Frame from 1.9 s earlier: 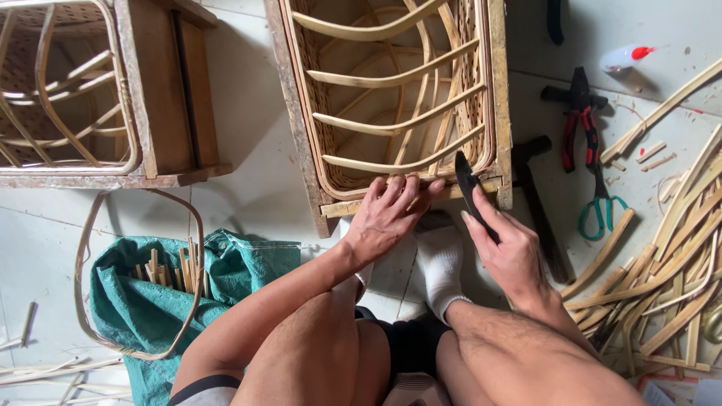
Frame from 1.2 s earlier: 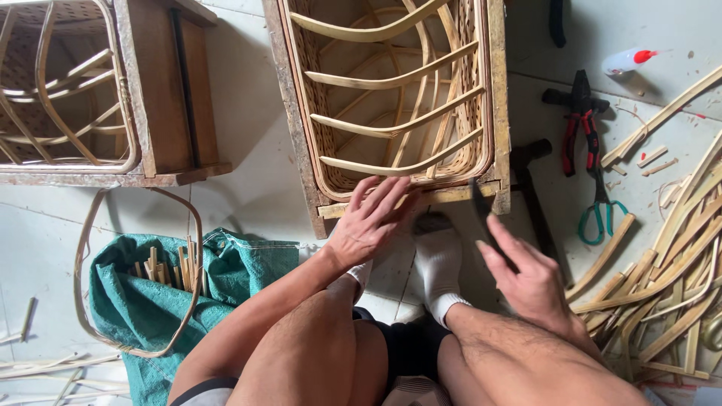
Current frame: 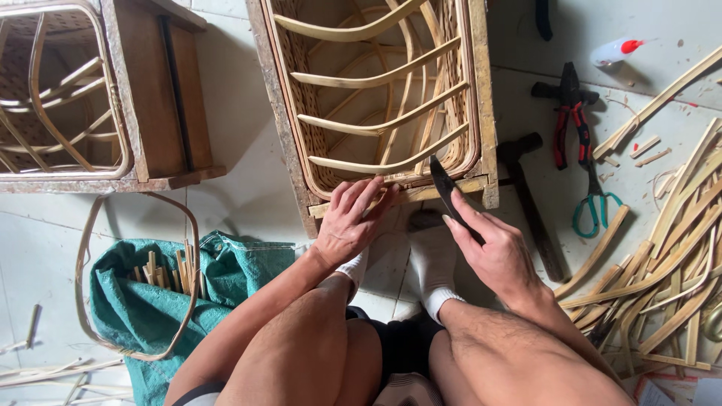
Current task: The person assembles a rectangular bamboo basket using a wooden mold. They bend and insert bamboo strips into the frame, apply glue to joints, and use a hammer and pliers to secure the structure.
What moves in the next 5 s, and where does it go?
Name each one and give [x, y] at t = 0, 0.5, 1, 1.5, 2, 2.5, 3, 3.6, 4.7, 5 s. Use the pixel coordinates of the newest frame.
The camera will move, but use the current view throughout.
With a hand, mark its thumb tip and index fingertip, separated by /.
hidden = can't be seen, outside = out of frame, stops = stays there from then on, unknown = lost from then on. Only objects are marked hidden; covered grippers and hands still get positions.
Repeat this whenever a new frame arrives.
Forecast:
dark-bladed knife with wooden handle: [457, 209] [459, 212] [480, 223] [482, 218] [483, 219] [621, 225] [628, 217] [443, 254] stops
small glue bottle with red cap: [614, 52] [614, 52] [614, 52] [614, 52] [614, 52] [614, 52] [614, 52] [634, 62] [452, 181] [449, 177]
left hand: [378, 215]/[393, 189] [386, 212]/[393, 193] [468, 164]/[457, 168] [470, 159]/[466, 161] [465, 162]/[466, 159] [375, 125]/[344, 153] [422, 207]/[443, 170] [400, 234]/[408, 213] [421, 195]/[429, 217] [418, 197]/[428, 216]
right hand: [451, 229]/[455, 195] [452, 221]/[457, 186] [458, 224]/[462, 187] [462, 223]/[468, 187] [462, 216]/[468, 182] [563, 222]/[600, 198] [598, 191]/[623, 176] [609, 73]/[625, 64] [505, 202]/[490, 168] [507, 200]/[494, 166]

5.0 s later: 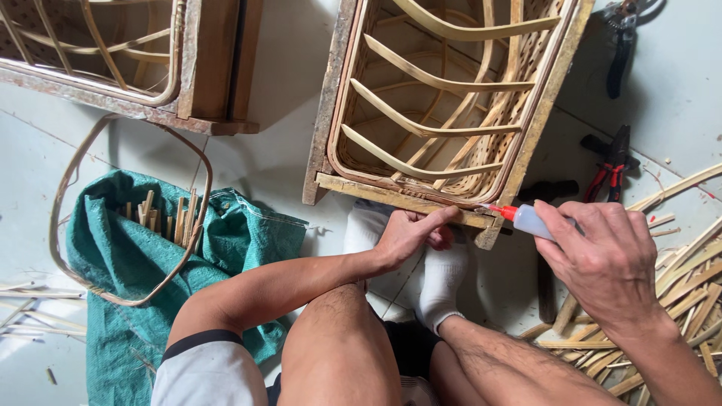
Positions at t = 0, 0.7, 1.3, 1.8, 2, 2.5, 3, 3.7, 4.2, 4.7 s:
small glue bottle with red cap: [528, 220] [476, 221] [413, 221] [349, 207] [344, 201] [439, 187] [618, 229] outside outside hidden
left hand: [448, 210]/[449, 230] [435, 206]/[441, 223] [409, 217]/[412, 224] [375, 232]/[374, 243] [363, 233]/[362, 251] [308, 229]/[305, 231] [334, 140]/[318, 119] [329, 331]/[338, 323] [392, 330]/[399, 322] [346, 265]/[355, 260]
right hand: [540, 240]/[541, 204] [510, 238]/[510, 207] [482, 232]/[482, 202] [439, 216]/[440, 182] [426, 209]/[427, 178] [489, 209]/[502, 174] [580, 230]/[576, 211] outside [662, 173]/[689, 165] [601, 162]/[621, 151]

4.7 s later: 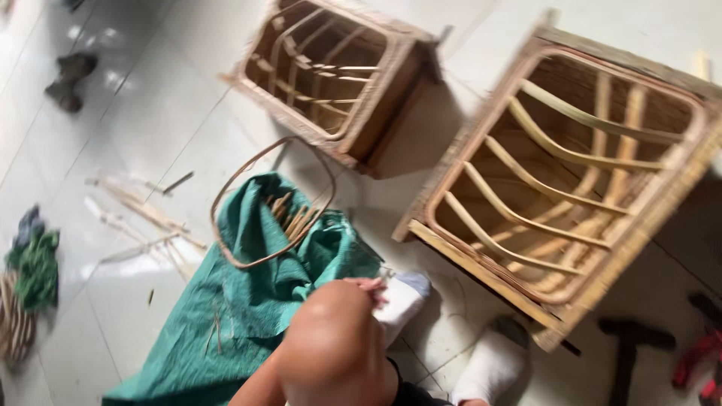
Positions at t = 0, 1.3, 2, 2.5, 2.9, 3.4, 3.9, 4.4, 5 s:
wooden mold with five-rib bamboo basket: [564, 180] [564, 180] [490, 163] [450, 75] [478, 89] [408, 84] [304, 43] [304, 49] [300, 50]
weathered wooden mold with bamboo basket: [325, 73] outside outside stops
bunch of loose bamboo strips: outside outside outside outside outside outside outside outside [702, 137]
left hand: [377, 287]/[384, 289] outside/[327, 7] [385, 198]/[360, 171] [363, 137]/[349, 124] [372, 146]/[374, 146] [289, 90]/[317, 110] [347, 124]/[322, 100] [367, 118]/[358, 101] [345, 106]/[329, 90]
right hand: [652, 315]/[677, 312] [560, 337]/[589, 316] [480, 294]/[489, 283] [561, 121]/[580, 92] [612, 151]/[627, 130] [483, 186]/[494, 160] [372, 147]/[372, 128] [603, 152]/[688, 133] [656, 146]/[708, 113]

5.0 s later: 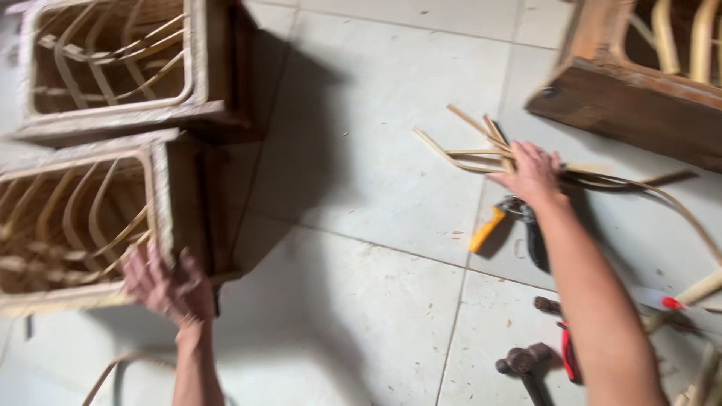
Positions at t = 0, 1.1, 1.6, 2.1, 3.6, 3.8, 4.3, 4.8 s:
reddish wooden mold with four-rib basket: [649, 68] [649, 68] [590, 95] [533, 121] [409, 327] stops
hammer with dark wooden handle: [532, 381] [532, 381] hidden hidden [517, 402] outside [543, 390] [558, 269]
bunch of loose bamboo strips: [519, 161] [596, 245] stops
left hand: [185, 250]/[155, 242] outside unknown
right hand: [491, 179]/[516, 143] [511, 112]/[542, 79] unknown

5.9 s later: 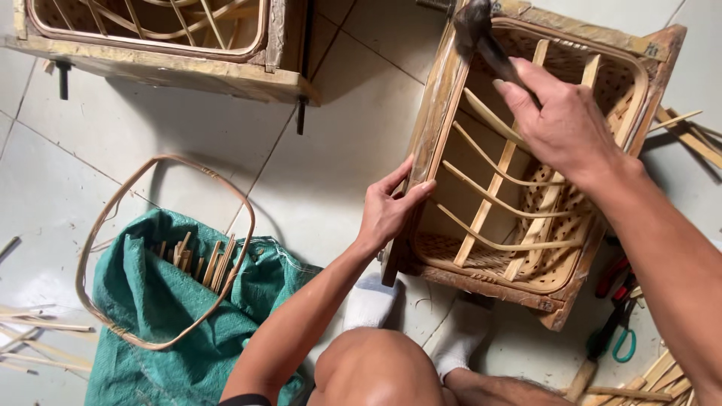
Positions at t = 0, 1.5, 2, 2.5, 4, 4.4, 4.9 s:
reddish wooden mold with four-rib basket: [528, 160] [528, 160] [528, 160] [528, 160] [528, 160] [537, 187] [536, 184]
hammer with dark wooden handle: [513, 77] [512, 222] [483, 323] [598, 383] [569, 353] [552, 360] [552, 360]
red and black pliers: [615, 276] [615, 276] [615, 276] [615, 276] [615, 276] [615, 276] [711, 260]
left hand: [429, 185]/[413, 155] [374, 207]/[388, 181] [361, 215]/[371, 186] [439, 271]/[447, 243] [450, 288]/[451, 269] [448, 306]/[443, 282] [471, 90]/[470, 41]
right hand: [517, 89]/[508, 79] [501, 220]/[498, 183] [469, 316]/[468, 281] [564, 366]/[570, 351] [553, 341]/[567, 337] [597, 269]/[642, 271] [662, 272]/[652, 260]

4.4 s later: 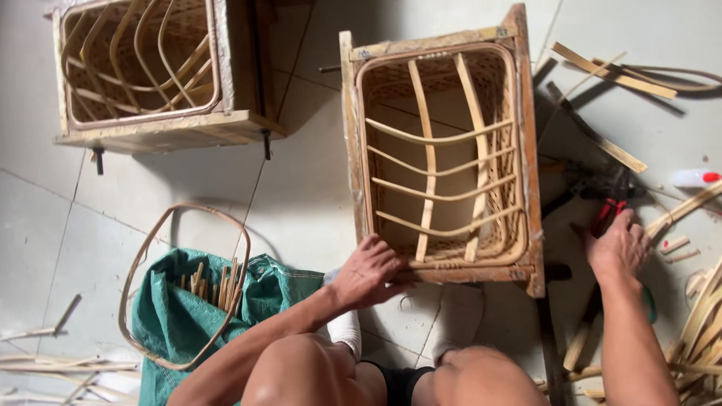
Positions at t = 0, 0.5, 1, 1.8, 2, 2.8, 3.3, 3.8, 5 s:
reddish wooden mold with four-rib basket: [440, 158] [437, 156] [430, 164] [430, 164] [430, 164] [430, 164] [415, 169] [407, 172] [432, 165]
red and black pliers: [613, 206] [627, 175] [410, 116] [402, 113] [399, 112] [412, 106] [478, 104] [467, 96] [399, 106]
left hand: [408, 287]/[398, 266] [361, 101]/[341, 67] [360, 81]/[360, 55] [363, 71]/[361, 70] [363, 74]/[361, 69] [366, 81]/[362, 68] [379, 87]/[385, 52] [399, 71]/[395, 69] [358, 111]/[342, 91]
right hand: [580, 226]/[627, 215] [591, 201]/[583, 194] [404, 129]/[403, 132] [396, 131]/[395, 133] [391, 131]/[395, 131] [412, 122]/[417, 135] [476, 124]/[471, 128] [472, 112]/[470, 127] [394, 127]/[407, 142]

